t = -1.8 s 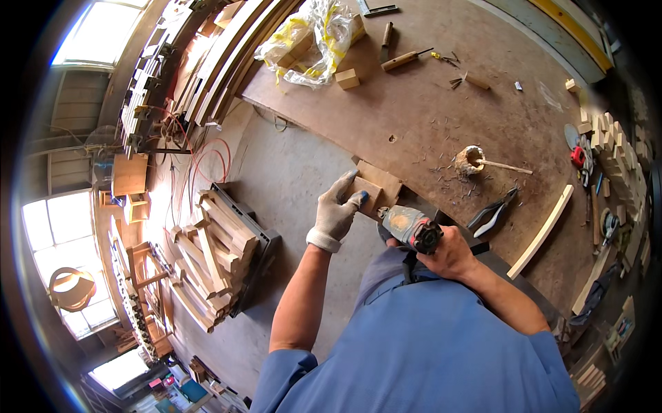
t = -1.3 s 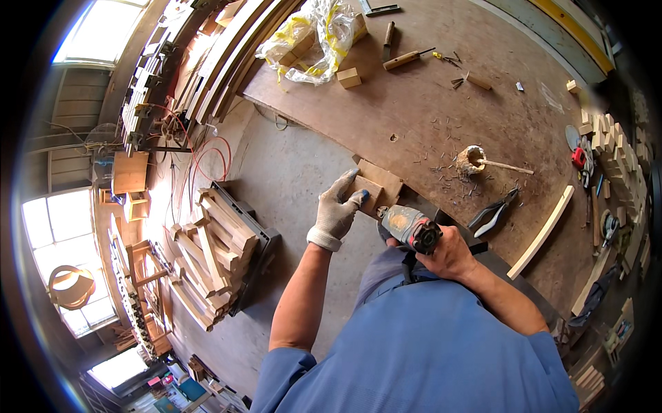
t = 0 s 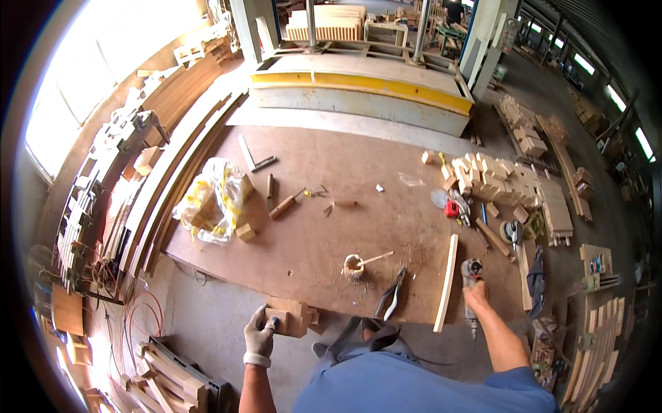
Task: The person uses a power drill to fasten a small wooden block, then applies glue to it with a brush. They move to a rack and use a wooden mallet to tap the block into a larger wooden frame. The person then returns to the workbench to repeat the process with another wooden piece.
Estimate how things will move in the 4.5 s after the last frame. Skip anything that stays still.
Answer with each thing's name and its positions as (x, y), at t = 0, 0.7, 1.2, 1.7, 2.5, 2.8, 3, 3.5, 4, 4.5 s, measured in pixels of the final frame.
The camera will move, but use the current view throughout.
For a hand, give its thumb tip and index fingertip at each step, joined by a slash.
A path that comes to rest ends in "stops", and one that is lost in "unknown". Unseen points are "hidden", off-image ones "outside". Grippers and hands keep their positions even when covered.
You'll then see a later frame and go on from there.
long wooden furniture leg: (291, 317) (292, 315) (287, 318) (288, 322) (295, 337) (312, 334) (275, 344) (224, 313) (269, 322) (284, 331)
left hand: (275, 321)/(266, 307) (277, 319)/(269, 306) (277, 319)/(270, 306) (291, 323)/(283, 311) (288, 346)/(296, 334) (268, 344)/(276, 338) (226, 348)/(230, 341) (265, 338)/(243, 337) (296, 348)/(277, 336) (270, 329)/(272, 316)
right hand: (464, 288)/(473, 284) (468, 276)/(471, 272) (299, 340)/(289, 301) (306, 332)/(288, 296) (314, 353)/(290, 308) (348, 348)/(328, 292) (355, 347)/(344, 300) (286, 327)/(277, 277) (268, 344)/(258, 301) (301, 341)/(277, 311)

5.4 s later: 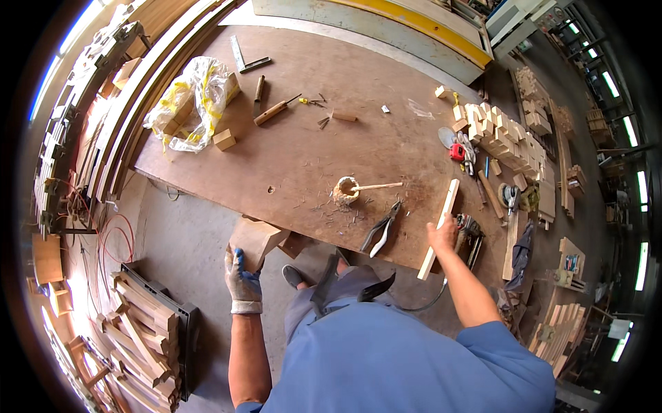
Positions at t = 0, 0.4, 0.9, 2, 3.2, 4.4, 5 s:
long wooden furniture leg: (255, 242) (256, 240) (260, 238) (265, 236) (265, 241) (267, 237) (268, 234)
curved wooden strip: (441, 229) (443, 235) (338, 241) (295, 243) (308, 252) (297, 247) (346, 265)
left hand: (236, 251)/(232, 240) (242, 244)/(238, 234) (246, 240)/(243, 230) (243, 237)/(245, 236) (257, 246)/(246, 247) (253, 238)/(239, 230) (253, 236)/(244, 232)
right hand: (427, 225)/(441, 215) (440, 226)/(447, 227) (353, 258)/(351, 237) (289, 236)/(283, 217) (305, 245)/(295, 229) (287, 237)/(279, 217) (355, 270)/(349, 251)

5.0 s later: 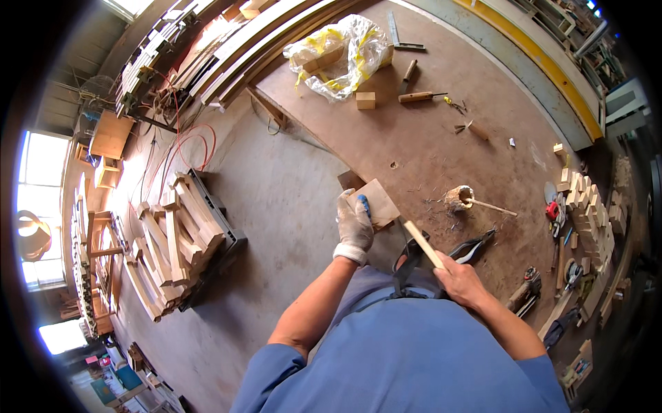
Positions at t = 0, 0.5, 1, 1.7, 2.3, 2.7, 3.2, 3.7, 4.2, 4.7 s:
curved wooden strip: (439, 262) (519, 271) (512, 255) (520, 251) stops
small wooden block: (365, 100) (365, 100) (365, 100) (365, 100) (365, 100) (365, 100) (367, 110) (368, 157) (396, 211) hidden
left hand: (361, 199)/(352, 191) (356, 201)/(345, 181) (381, 199)/(378, 178) (385, 235)/(372, 191) (361, 158)/(346, 132) (365, 116)/(360, 95) (367, 112)/(361, 113) (345, 159)/(350, 151) (394, 223)/(392, 196) (434, 223)/(433, 219)
right hand: (438, 271)/(439, 252) (515, 261)/(527, 253) (508, 257)/(522, 245) (459, 265)/(470, 248) (419, 253)/(427, 229) (416, 254)/(426, 231) (418, 251)/(422, 231) (439, 262)/(439, 248) (452, 266)/(457, 256) (375, 288)/(383, 285)

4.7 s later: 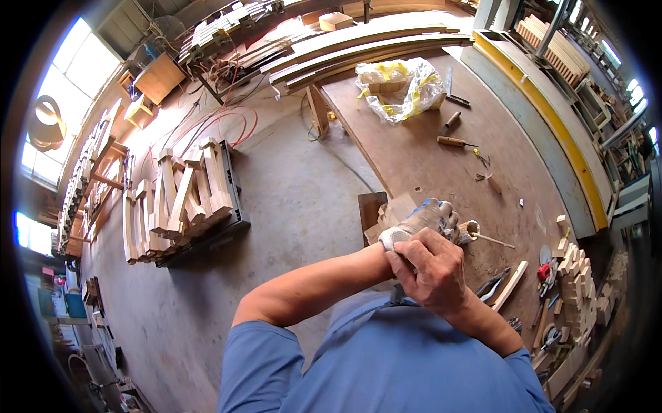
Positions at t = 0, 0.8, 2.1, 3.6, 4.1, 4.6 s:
small wooden block: hidden hidden (460, 248) (446, 237) (448, 235) (452, 236)
thin wooden glue brush: (493, 241) (493, 241) (493, 241) (507, 236) (504, 245) (509, 246)
left hand: (445, 236)/(444, 232) (458, 255)/(456, 249) (443, 243)/(448, 243) (431, 228)/(439, 235) (433, 226)/(443, 234) (437, 226)/(448, 234)
right hand: (394, 253)/(403, 249) (440, 237)/(448, 238) (466, 262)/(454, 266) (508, 234)/(501, 239) (510, 243)/(502, 247) (520, 246)/(511, 248)

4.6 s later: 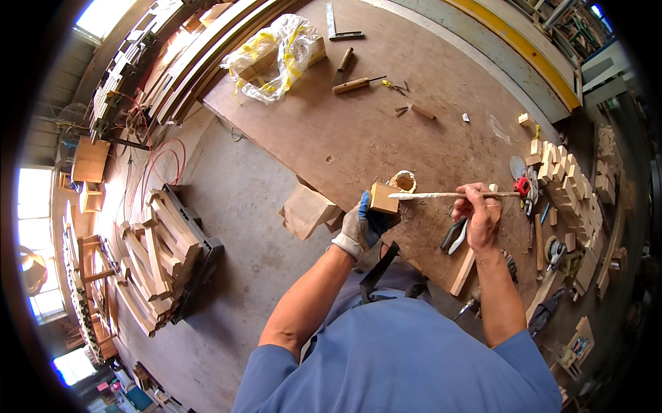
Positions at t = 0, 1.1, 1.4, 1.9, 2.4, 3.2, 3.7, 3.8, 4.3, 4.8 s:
small wooden block: (385, 198) (383, 198) (385, 197) (385, 195) (385, 196) (384, 198) (385, 205) (372, 218) (294, 209) (299, 208)
thin wooden glue brush: (453, 195) (451, 200) (450, 211) (443, 214) (445, 211) (452, 213) (463, 189) (453, 189) (435, 185) (438, 185)
left hand: (366, 191)/(386, 192) (361, 192)/(386, 191) (362, 191)/(386, 189) (363, 190)/(386, 188) (363, 190)/(385, 188) (362, 191)/(385, 190) (358, 200)/(385, 199) (340, 213)/(366, 210) (303, 222)/(277, 193) (310, 222)/(288, 192)
right hand: (472, 187)/(461, 192) (465, 193)/(454, 196) (458, 210)/(447, 209) (451, 212)/(440, 212) (455, 209)/(445, 210) (461, 209)/(448, 209) (479, 182)/(471, 182) (459, 180)/(452, 182) (418, 192)/(422, 184) (407, 252)/(416, 224)

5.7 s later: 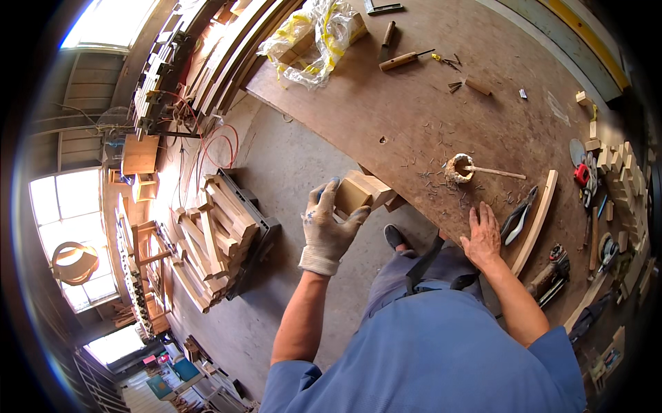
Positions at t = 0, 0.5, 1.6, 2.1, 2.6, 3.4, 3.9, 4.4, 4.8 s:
pneumatic nail gun: (550, 274) (550, 274) (550, 274) (550, 274) (551, 272) (535, 247) (431, 243) stops

